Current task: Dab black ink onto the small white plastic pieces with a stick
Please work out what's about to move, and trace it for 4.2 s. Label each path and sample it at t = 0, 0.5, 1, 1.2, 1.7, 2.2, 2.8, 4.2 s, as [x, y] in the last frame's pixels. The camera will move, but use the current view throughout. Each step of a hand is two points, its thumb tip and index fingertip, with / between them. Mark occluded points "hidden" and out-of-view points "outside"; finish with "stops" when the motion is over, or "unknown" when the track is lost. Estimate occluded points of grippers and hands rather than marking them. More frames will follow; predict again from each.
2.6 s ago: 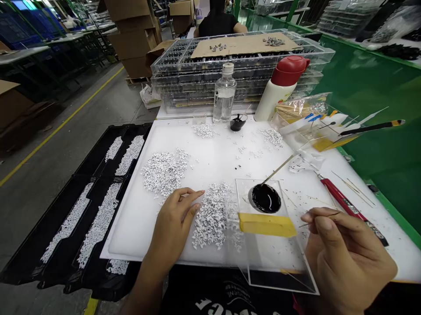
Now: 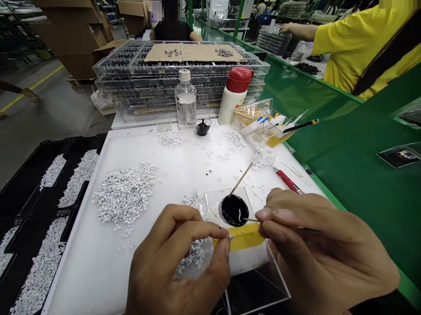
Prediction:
thin wooden dabbing stick: hidden hidden [262, 216] [273, 226] [262, 239] stops

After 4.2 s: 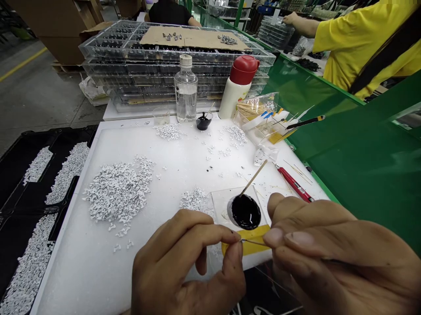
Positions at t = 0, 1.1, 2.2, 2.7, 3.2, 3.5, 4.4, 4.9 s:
thin wooden dabbing stick: [289, 251] [302, 251] [283, 220] [298, 251] [289, 253] [290, 254] [292, 255] [290, 223]
right hand: [279, 261]/[276, 243] [302, 264]/[299, 239] [260, 216]/[274, 209] [242, 268]/[281, 229] [281, 265]/[283, 252] [273, 264]/[277, 248] [284, 265]/[278, 247] [266, 219]/[282, 210]

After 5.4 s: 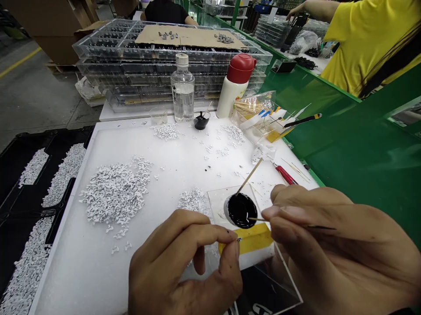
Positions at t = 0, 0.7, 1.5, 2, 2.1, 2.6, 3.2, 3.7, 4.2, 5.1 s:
thin wooden dabbing stick: [288, 223] [286, 253] [286, 253] [295, 244] [293, 231] [284, 222] [298, 260] [291, 257] stops
right hand: [256, 228]/[277, 217] [261, 282]/[288, 253] [254, 276]/[278, 254] [278, 254]/[280, 236] [267, 228]/[279, 219] [259, 215]/[272, 211] [272, 271]/[288, 252] [251, 266]/[272, 251] outside/[279, 250] [251, 268]/[287, 256]

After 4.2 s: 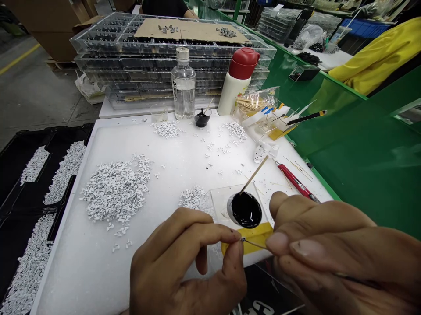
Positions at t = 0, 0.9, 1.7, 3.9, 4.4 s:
small white plastic piece: [243, 239] [243, 239] [243, 242] outside hidden

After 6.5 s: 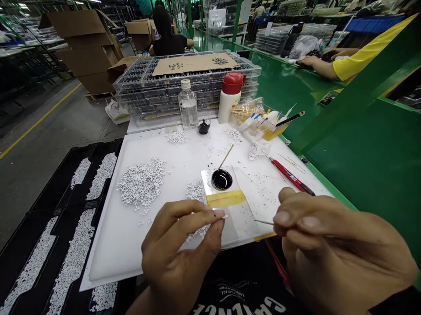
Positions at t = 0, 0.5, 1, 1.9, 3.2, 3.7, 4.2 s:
thin wooden dabbing stick: hidden [243, 213] [233, 200] [243, 215] hidden hidden hidden
small white plastic piece: [225, 216] [220, 208] [220, 207] [221, 206] hidden hidden hidden
left hand: [211, 217]/[219, 215] [210, 206]/[213, 206] [209, 206]/[212, 207] [208, 204]/[213, 205] [171, 193]/[175, 192] [147, 190]/[148, 192] [199, 146]/[197, 148]

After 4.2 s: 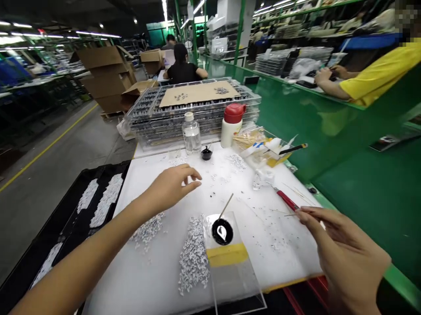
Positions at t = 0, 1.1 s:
crumpled white tissue: [264, 179] [267, 169]
left hand: [200, 182]/[199, 182] [268, 167]/[264, 163]

